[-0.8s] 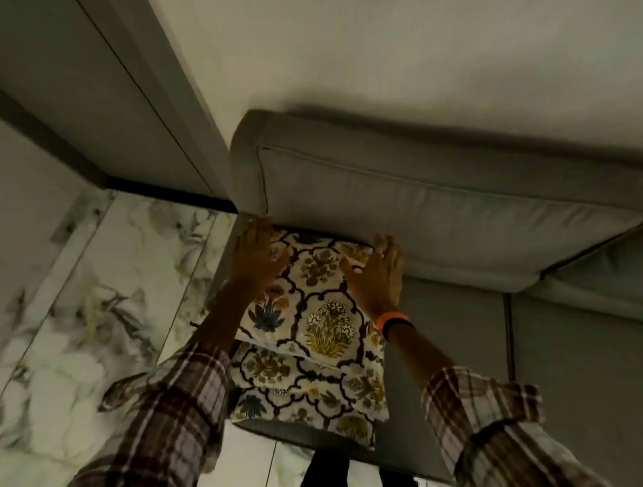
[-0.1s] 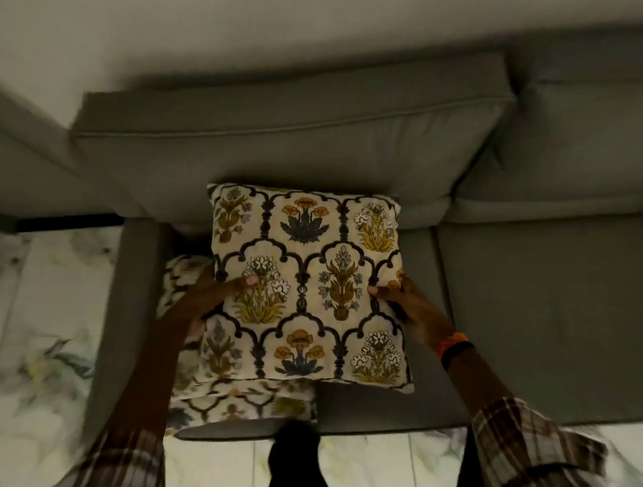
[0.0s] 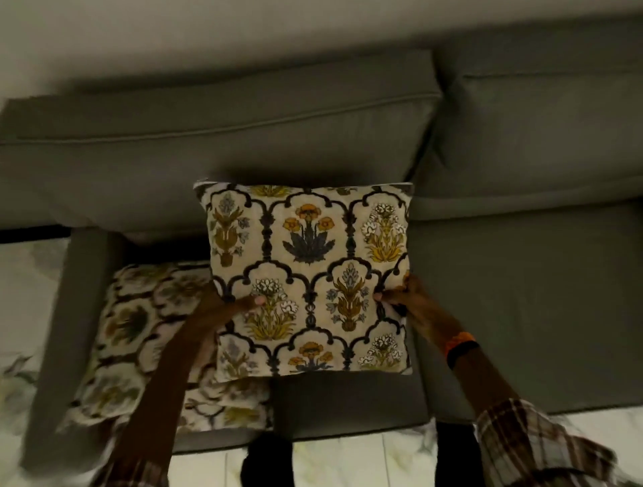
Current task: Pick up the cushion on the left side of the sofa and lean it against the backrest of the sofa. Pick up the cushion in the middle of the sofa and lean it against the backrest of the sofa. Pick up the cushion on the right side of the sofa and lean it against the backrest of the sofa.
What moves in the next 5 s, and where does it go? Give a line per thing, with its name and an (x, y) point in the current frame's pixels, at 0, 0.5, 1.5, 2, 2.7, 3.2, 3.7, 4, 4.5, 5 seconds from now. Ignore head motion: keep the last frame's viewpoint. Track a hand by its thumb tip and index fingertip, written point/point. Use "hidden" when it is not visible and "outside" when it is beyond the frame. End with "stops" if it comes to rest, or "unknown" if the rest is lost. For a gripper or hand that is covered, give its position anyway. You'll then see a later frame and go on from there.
floral patterned cushion: (309, 278) (547, 226) (575, 245) stops
floral patterned cushion: (153, 336) (153, 336) (153, 336) (153, 336) (231, 341) (374, 272) (395, 222) (375, 221) (411, 241) (411, 241)
floral patterned cushion: (229, 417) (229, 417) (229, 417) (229, 417) (229, 417) (229, 417) (229, 417) (229, 417) (229, 417) (193, 360)
left hand: (274, 294)/(246, 274) (543, 269)/(541, 232) (596, 256)/(567, 222) (340, 284)/(318, 257) (133, 303)/(129, 308) (345, 288)/(322, 254) (403, 258)/(381, 225) (388, 256)/(357, 233) (349, 298)/(314, 264) (158, 329)/(131, 322)
right hand: (375, 301)/(375, 276) (634, 259)/outside (640, 260)/outside (352, 279)/(375, 255) (223, 285)/(253, 291) (414, 269)/(433, 252) (476, 243)/(486, 217) (443, 238)/(458, 213) (367, 298)/(402, 283) (208, 326)/(257, 318)

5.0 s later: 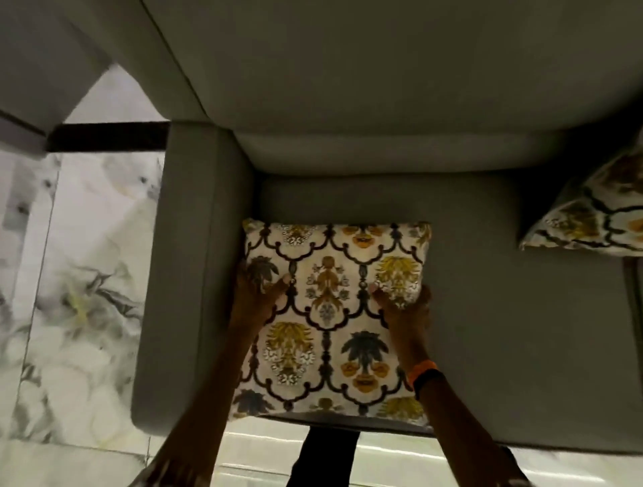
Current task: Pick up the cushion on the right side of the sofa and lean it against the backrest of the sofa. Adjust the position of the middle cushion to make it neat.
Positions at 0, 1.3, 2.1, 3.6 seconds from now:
floral patterned cushion: (598, 211) (598, 211) outside outside
floral patterned cushion: (330, 319) (323, 156) (470, 193) hidden
left hand: (295, 275)/(251, 260) (324, 233)/(299, 194) outside/(590, 157) outside
right hand: (367, 281)/(415, 278) (347, 209)/(388, 179) outside outside

